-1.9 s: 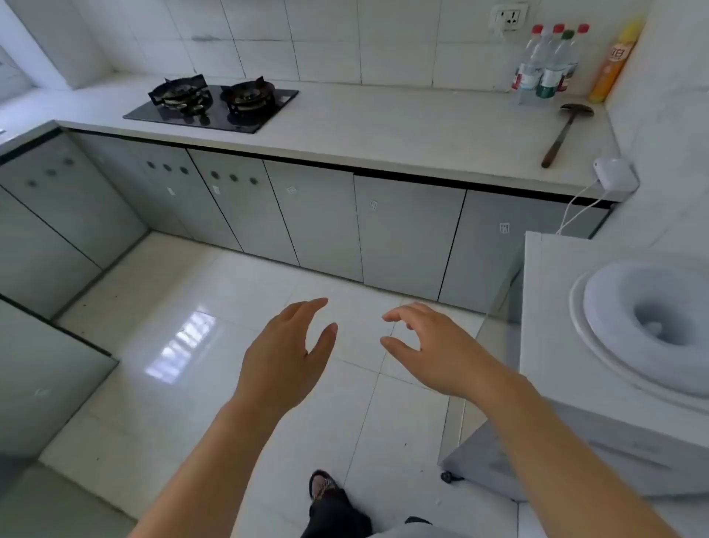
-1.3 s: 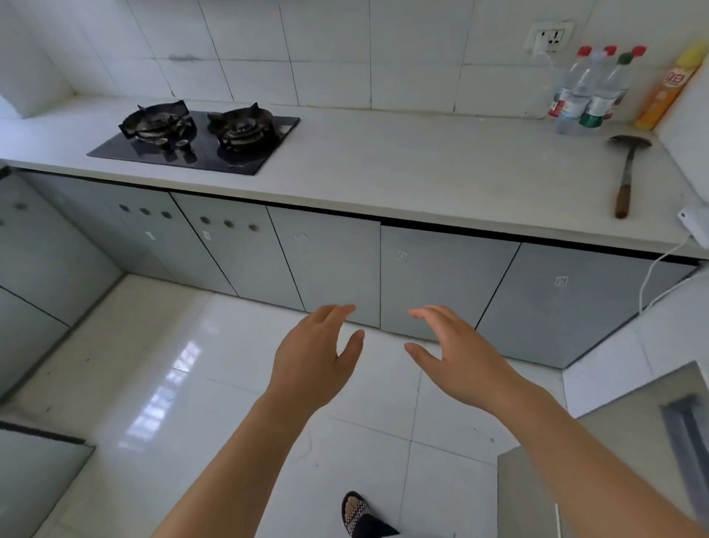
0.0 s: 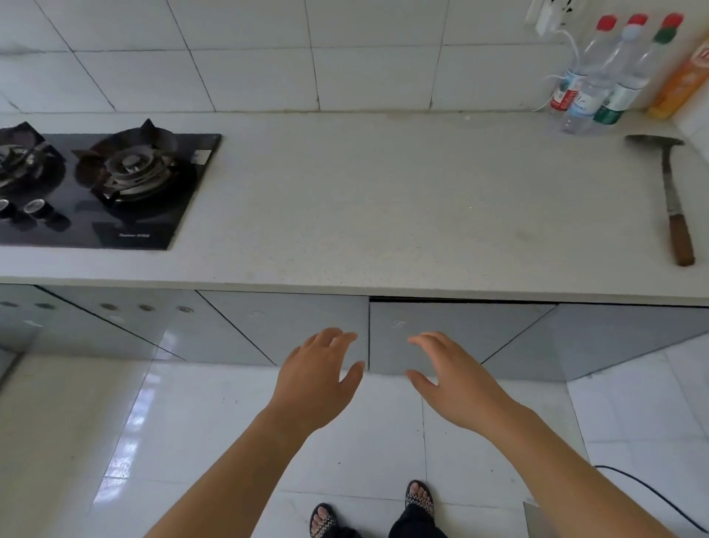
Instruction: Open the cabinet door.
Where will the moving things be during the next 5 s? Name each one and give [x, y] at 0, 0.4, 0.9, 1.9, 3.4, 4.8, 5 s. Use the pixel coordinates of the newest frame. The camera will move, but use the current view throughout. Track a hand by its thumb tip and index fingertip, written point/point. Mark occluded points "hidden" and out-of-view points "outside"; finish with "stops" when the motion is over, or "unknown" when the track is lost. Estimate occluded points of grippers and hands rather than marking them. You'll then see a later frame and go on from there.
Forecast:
grey cabinet door with black trim, right-hinged: [449, 336] [449, 336] [449, 336] [443, 336] [449, 406] [539, 453] [537, 454]
left hand: [362, 358]/[359, 327] [341, 338]/[344, 315] [353, 331]/[355, 310] [350, 318]/[346, 292] [442, 415]/[466, 410] [630, 501]/[661, 485] [630, 502]/[663, 488]
right hand: [406, 364]/[407, 330] [376, 346]/[381, 320] [379, 330]/[382, 310] [369, 309]/[382, 297] [421, 438]/[439, 426] outside outside

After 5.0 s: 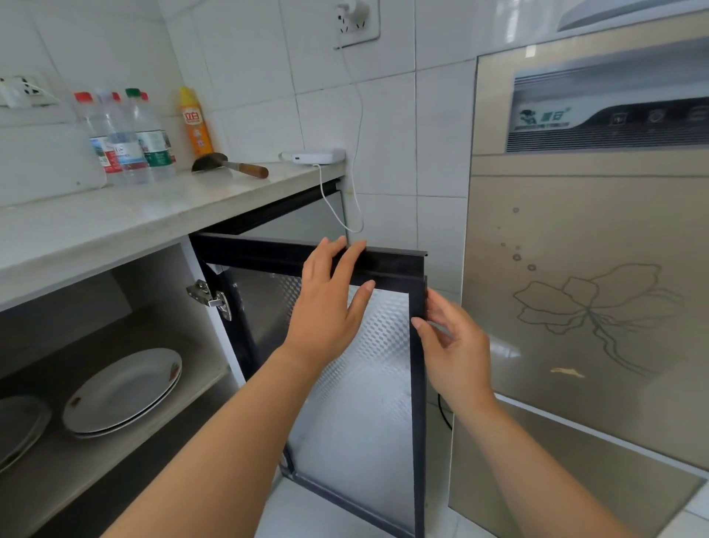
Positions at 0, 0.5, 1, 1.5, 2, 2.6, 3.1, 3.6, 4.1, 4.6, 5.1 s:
grey cabinet door with black trim, right-hinged: [332, 386] [203, 468] [203, 468] [203, 468] [203, 468] [203, 468] [203, 468] [203, 468] [203, 468] hidden hidden
left hand: [371, 279]/[362, 238] [331, 328]/[327, 269] outside outside outside outside outside unknown
right hand: [418, 321]/[418, 282] [384, 353]/[410, 306] [106, 443]/[126, 387] outside outside outside outside outside unknown

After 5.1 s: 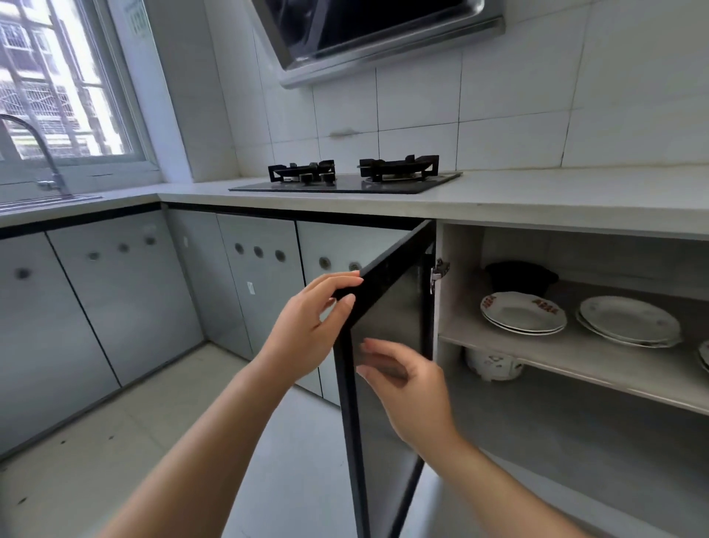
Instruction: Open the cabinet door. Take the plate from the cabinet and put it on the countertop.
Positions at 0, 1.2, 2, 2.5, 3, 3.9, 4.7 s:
grey cabinet door with black trim, left-hinged: [390, 388] [424, 309] stops
stack of white plates with red and orange pattern: [523, 314] [523, 314] [523, 314] [524, 312] [519, 316] [525, 334] [529, 343]
left hand: [349, 296]/[365, 280] [467, 286]/[460, 262] [529, 323]/[520, 308] [503, 315]/[500, 301] [495, 319]/[491, 306] [501, 332]/[503, 316] [504, 338]/[504, 319]
right hand: [359, 369]/[360, 343] [516, 353]/[518, 331] [565, 333]/[560, 319] [556, 325]/[561, 313] [545, 322]/[555, 315] [558, 338]/[561, 327] [564, 346]/[563, 328]

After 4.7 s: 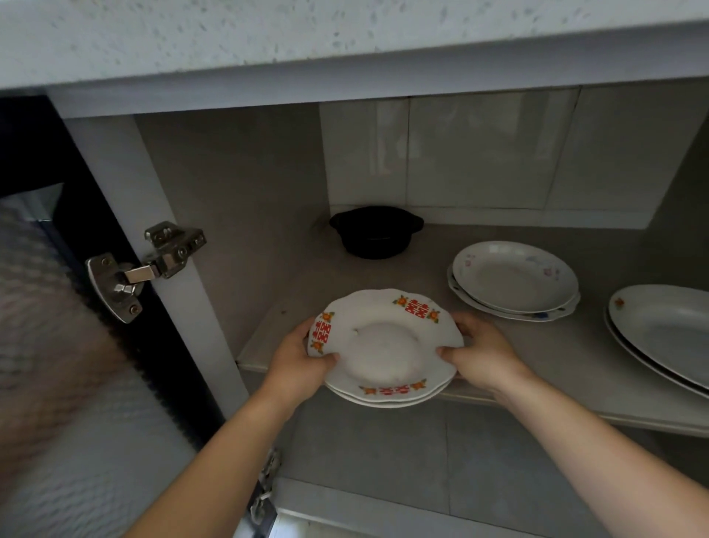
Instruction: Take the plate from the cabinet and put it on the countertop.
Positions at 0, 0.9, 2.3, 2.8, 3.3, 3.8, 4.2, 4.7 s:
stack of white plates with red and orange pattern: [385, 347] [379, 440] hidden hidden hidden hidden hidden hidden
left hand: [340, 357]/[336, 321] [285, 463]/[289, 365] unknown
right hand: [434, 351]/[431, 318] [481, 439]/[453, 354] unknown

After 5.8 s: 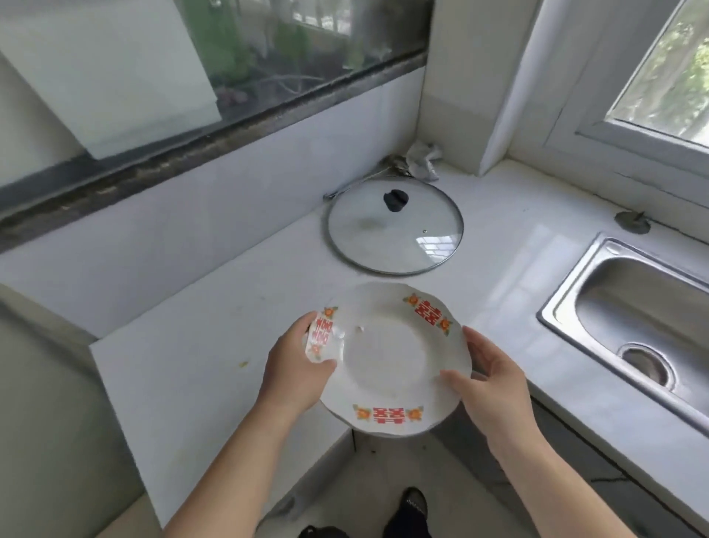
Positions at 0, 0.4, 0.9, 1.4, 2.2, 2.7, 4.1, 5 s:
stack of white plates with red and orange pattern: [388, 358] [312, 338] [253, 318] [249, 282] [231, 273] [219, 275] [204, 268] [176, 305]
left hand: [331, 359]/[330, 317] [268, 363]/[263, 323] [217, 349]/[214, 318] [223, 312]/[212, 292] [208, 301]/[189, 292] [198, 304]/[178, 295] [185, 314]/[154, 305] [53, 526]/[6, 523]
right hand: [442, 370]/[458, 323] [369, 334]/[363, 294] [314, 313]/[293, 285] [299, 278]/[280, 259] [274, 270]/[265, 252] [261, 271]/[254, 252] [230, 273]/[230, 247] [112, 443]/[93, 415]

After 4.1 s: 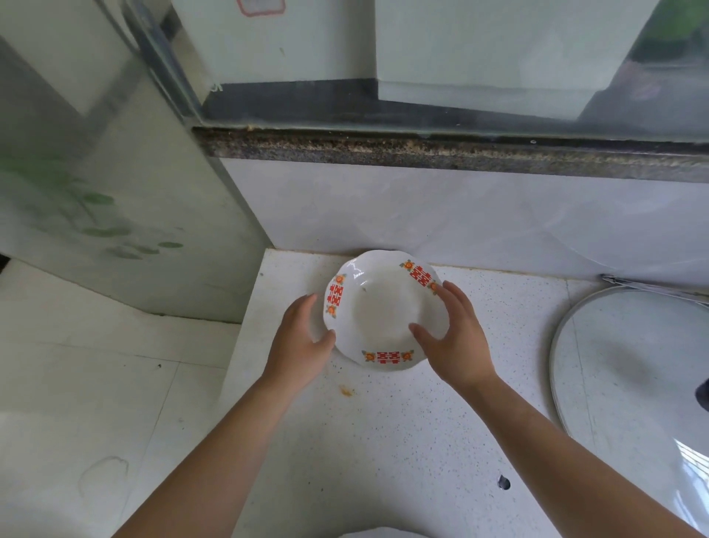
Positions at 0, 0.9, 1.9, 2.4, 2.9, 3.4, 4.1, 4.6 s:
stack of white plates with red and orange pattern: [385, 310] [302, 421] hidden hidden hidden hidden hidden hidden
left hand: [335, 326]/[320, 287] [76, 526]/[71, 467] outside outside outside outside outside outside
right hand: [408, 321]/[434, 281] [153, 502]/[175, 426] outside outside outside outside outside outside

